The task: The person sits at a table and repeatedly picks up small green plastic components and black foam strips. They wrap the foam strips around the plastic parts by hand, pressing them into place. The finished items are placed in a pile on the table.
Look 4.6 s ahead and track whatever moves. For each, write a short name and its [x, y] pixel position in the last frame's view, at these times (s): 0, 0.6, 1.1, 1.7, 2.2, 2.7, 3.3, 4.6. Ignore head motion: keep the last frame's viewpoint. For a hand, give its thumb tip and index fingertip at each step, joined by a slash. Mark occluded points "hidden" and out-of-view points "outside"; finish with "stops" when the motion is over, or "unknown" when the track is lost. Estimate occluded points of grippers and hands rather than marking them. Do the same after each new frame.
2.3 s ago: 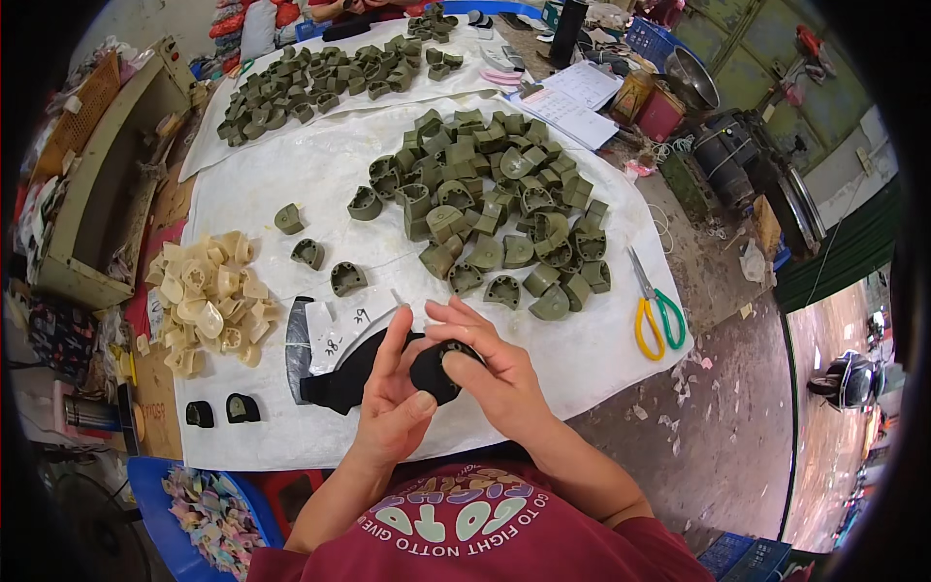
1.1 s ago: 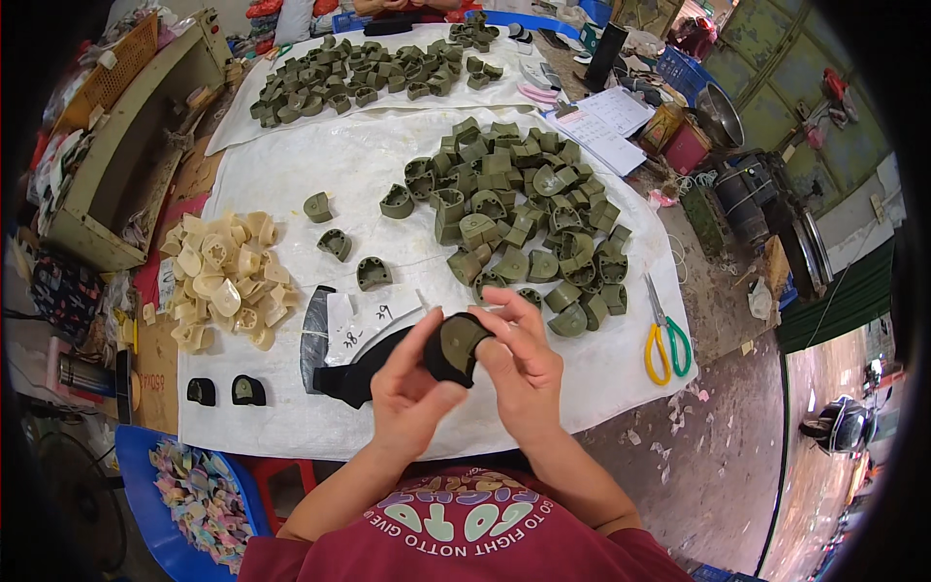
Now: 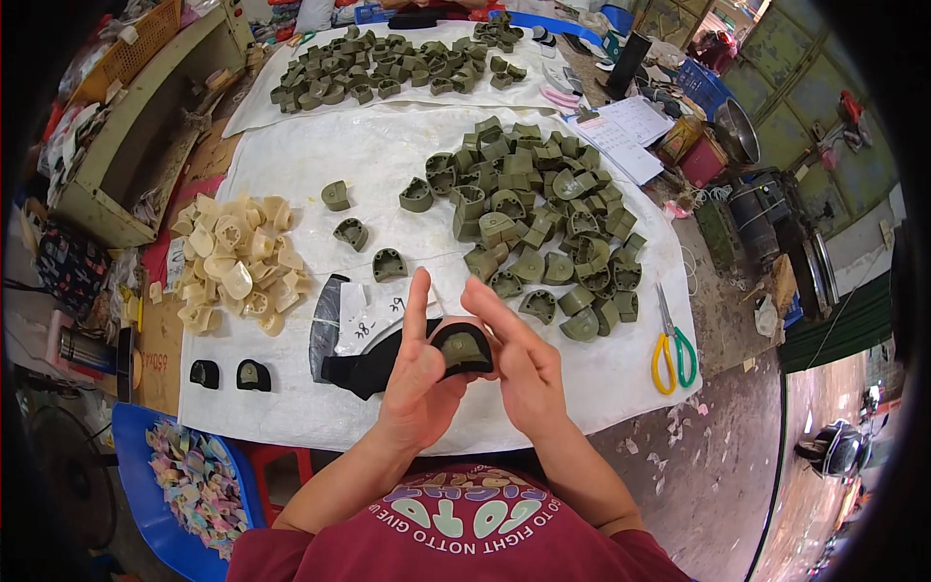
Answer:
green heel wrapped in black: [463, 349] hidden hidden [226, 359] stops
thin stack of black foam strips: hidden [413, 402] [414, 401] [423, 395] [450, 383] [459, 367] [453, 368] [404, 361]
left hand: [435, 352]/[425, 278] [326, 330]/[321, 304] [259, 334]/[241, 309] [369, 364]/[367, 352] [433, 371]/[434, 355] [449, 376]/[453, 356] [447, 375]/[452, 361] [353, 345]/[339, 328]
right hand: [483, 357]/[463, 320] [434, 361]/[431, 320] [452, 383]/[437, 369] [448, 399]/[436, 382] [461, 368]/[471, 363] [466, 363]/[463, 363] [468, 368]/[465, 375] [649, 422]/[632, 390]

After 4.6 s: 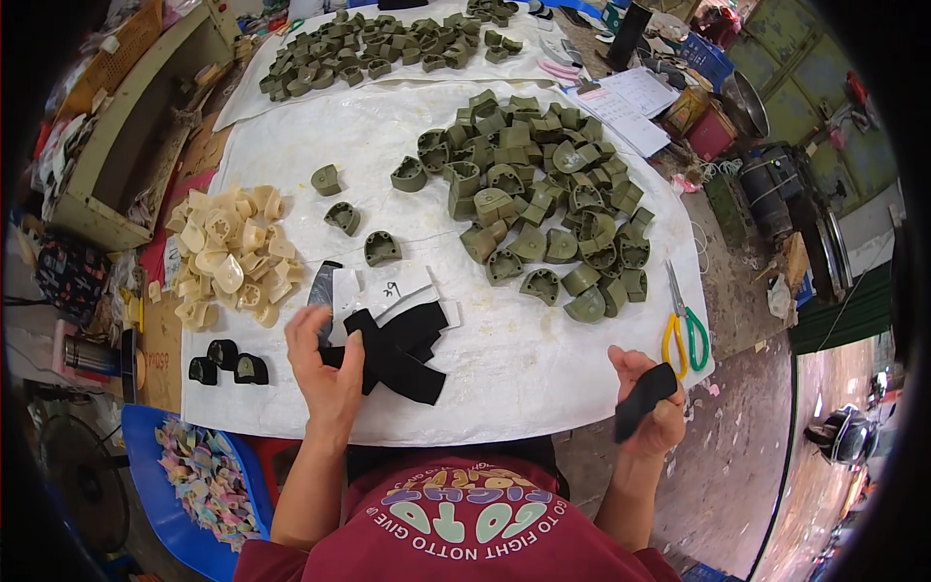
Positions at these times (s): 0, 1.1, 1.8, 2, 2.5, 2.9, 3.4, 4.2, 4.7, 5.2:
green plastic heel block: [409, 175] [409, 175] [410, 172] [389, 156] [487, 295] [457, 305] [450, 312] [457, 320] [435, 316] [489, 355]
black foam strip: [646, 400] [629, 388] [626, 381] [636, 391] [518, 333] [494, 358] [496, 339] [493, 342] [490, 319] [551, 328]
left hand: [347, 332]/[331, 315] [343, 199]/[325, 180] [409, 182]/[385, 166] [404, 169]/[381, 160] [476, 329]/[480, 257] [444, 317]/[452, 266] [414, 294]/[443, 268] [421, 298]/[453, 276] [462, 337]/[429, 260] [498, 384]/[426, 273]
right hand: [659, 413]/[641, 378] [658, 378]/[637, 374] [650, 374]/[632, 371] [650, 378]/[650, 349] [515, 337]/[511, 317] [497, 359]/[487, 337] [505, 327]/[495, 287] [493, 334]/[490, 280] [507, 346]/[514, 299] [540, 347]/[517, 326]

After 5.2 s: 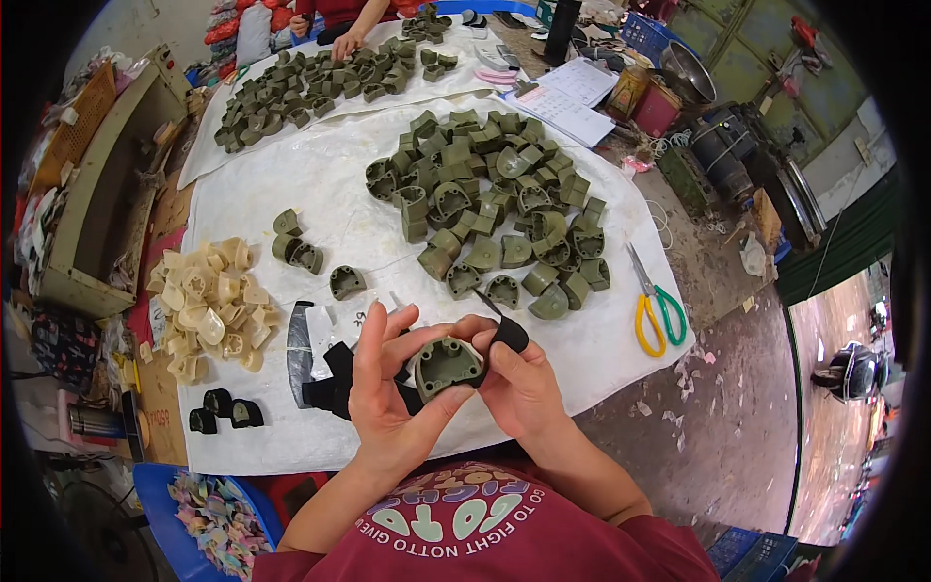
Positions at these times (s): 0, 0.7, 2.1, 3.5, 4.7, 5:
green plastic heel block: [448, 368] [447, 350] [471, 387] [458, 371] [456, 382] [459, 384]
black foam strip: [503, 333] [507, 327] [499, 379] [458, 365] [449, 381] [451, 385]
left hand: [464, 393]/[375, 303] [468, 375]/[395, 292] [480, 418]/[474, 367] [463, 398]/[463, 341] [439, 398]/[437, 343] [440, 393]/[444, 341]
right hand: [497, 353]/[473, 336] [476, 353]/[480, 330] [496, 363]/[496, 351] [466, 392]/[473, 384] [465, 387]/[459, 350] [466, 384]/[453, 342]

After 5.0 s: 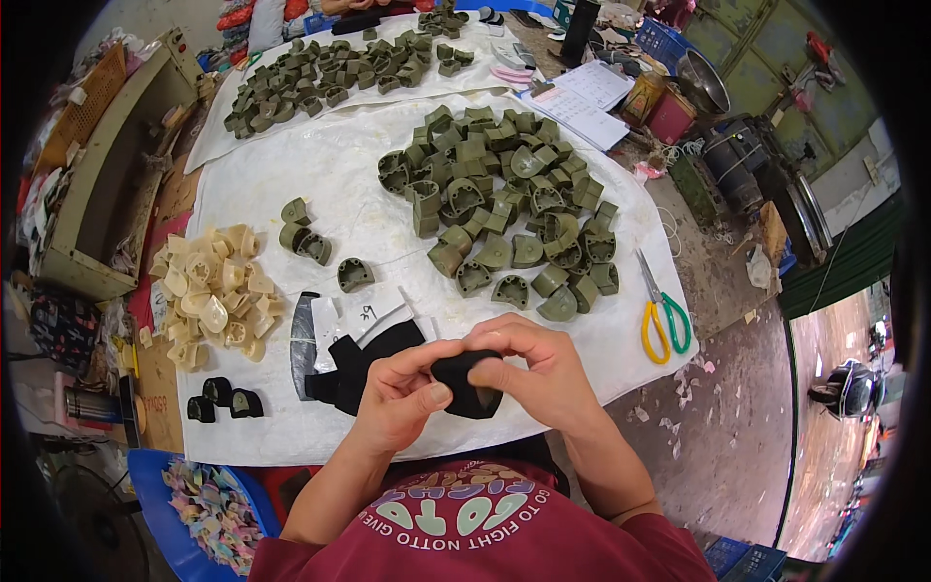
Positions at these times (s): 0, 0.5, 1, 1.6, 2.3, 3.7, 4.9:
green plastic heel block: [468, 383] [473, 326] [465, 354] [466, 370] [462, 363] [457, 368] [361, 381]
black foam strip: [460, 384] [479, 333] [462, 357] [466, 372] [459, 363] [460, 383] [361, 382]
left hand: [448, 392]/[455, 339] [472, 360]/[454, 307] [476, 374]/[469, 314] [472, 395]/[447, 305] [452, 387]/[424, 300] [428, 362]/[422, 294] [390, 346]/[390, 319]
right hand: [475, 383]/[464, 340] [489, 330]/[480, 297] [486, 329]/[459, 317] [476, 331]/[450, 338] [472, 347]/[457, 305] [436, 403]/[423, 334] [443, 355]/[434, 317]

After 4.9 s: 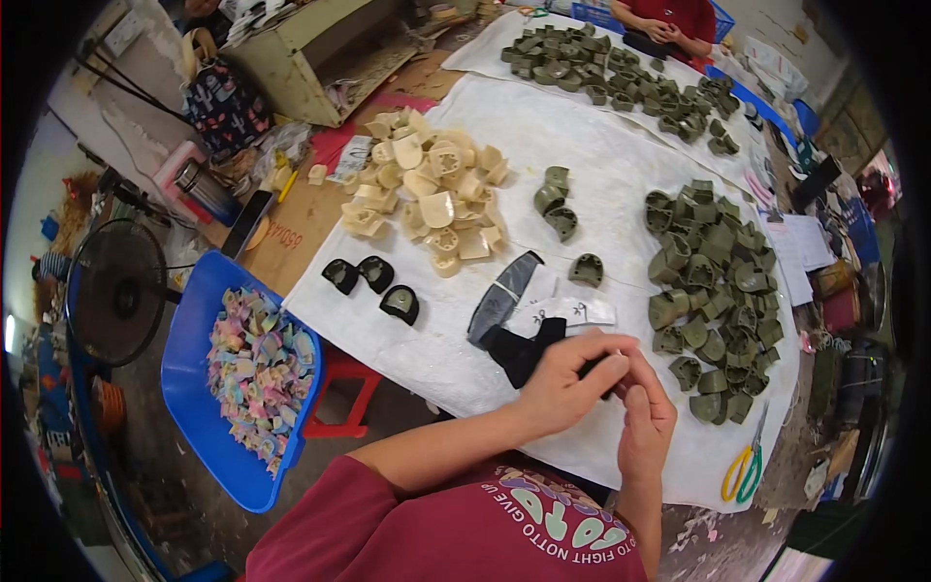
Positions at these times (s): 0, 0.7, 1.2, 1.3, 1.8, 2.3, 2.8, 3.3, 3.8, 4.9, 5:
green plastic heel block: [599, 372] [453, 296] [380, 258] stops
green plastic heel block: [678, 244] [678, 244] [678, 244] [678, 244] [678, 244] [678, 244] [678, 244] [678, 244] [675, 245] [622, 363] [622, 377]
black foam strip: [599, 374] [453, 298] [380, 259] stops
thin stack of black foam strips: [544, 345] [544, 345] [544, 345] [557, 385] [614, 365] [647, 375] [624, 406] [558, 365] [558, 349] stops
black foam strip: hidden hidden hidden hidden hidden hidden hidden [675, 455] [702, 445] [669, 428] [659, 423]
left hand: [609, 354]/[620, 332] [441, 263]/[434, 232] [538, 314]/[519, 260] [525, 297]/[506, 245] [602, 347]/[606, 335] [625, 380]/[640, 367] [619, 373]/[623, 370] [520, 326]/[523, 314] [677, 263]/[680, 225] [609, 361]/[626, 334] [614, 371]/[631, 343]
right hand: [636, 388]/[640, 353] [590, 383]/[598, 362] [587, 348]/[601, 315] [559, 346]/[578, 306] [632, 357]/[638, 349] [644, 376]/[637, 379] [634, 383]/[631, 385] [718, 475]/[724, 447] [715, 443]/[718, 432] [670, 430]/[678, 400] [663, 426]/[680, 386]

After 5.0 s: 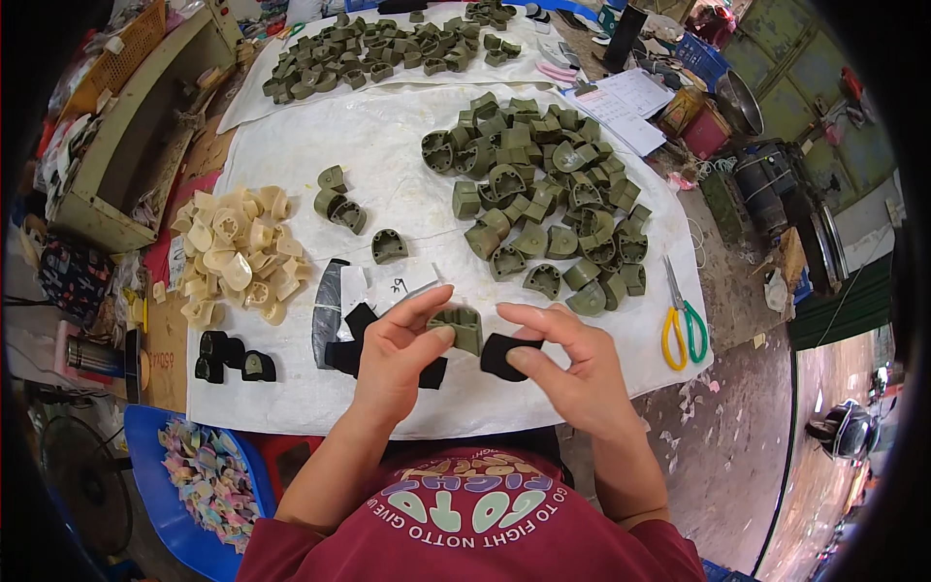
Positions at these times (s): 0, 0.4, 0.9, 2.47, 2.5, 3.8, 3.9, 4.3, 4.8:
green plastic heel block: [457, 329] [464, 334] [465, 331] [500, 349] [501, 350] [496, 357] [502, 366] [486, 346] [501, 378]
black foam strip: [508, 356] [495, 354] [496, 350] [546, 308] [546, 308] [546, 322] [544, 332] [533, 340] [529, 372]
left hand: [440, 330]/[448, 293] [440, 324]/[459, 294] [446, 335]/[456, 289] [496, 373]/[469, 287] [498, 375]/[470, 290] [500, 393]/[492, 330] [502, 402]/[499, 334] [503, 382]/[485, 338] [508, 414]/[512, 360]
right hand: [517, 356]/[506, 310] [502, 354]/[495, 300] [504, 352]/[497, 302] [549, 339]/[524, 315] [550, 339]/[524, 316] [527, 343]/[525, 316] [530, 348]/[523, 324] [514, 352]/[518, 330] [528, 362]/[528, 346]

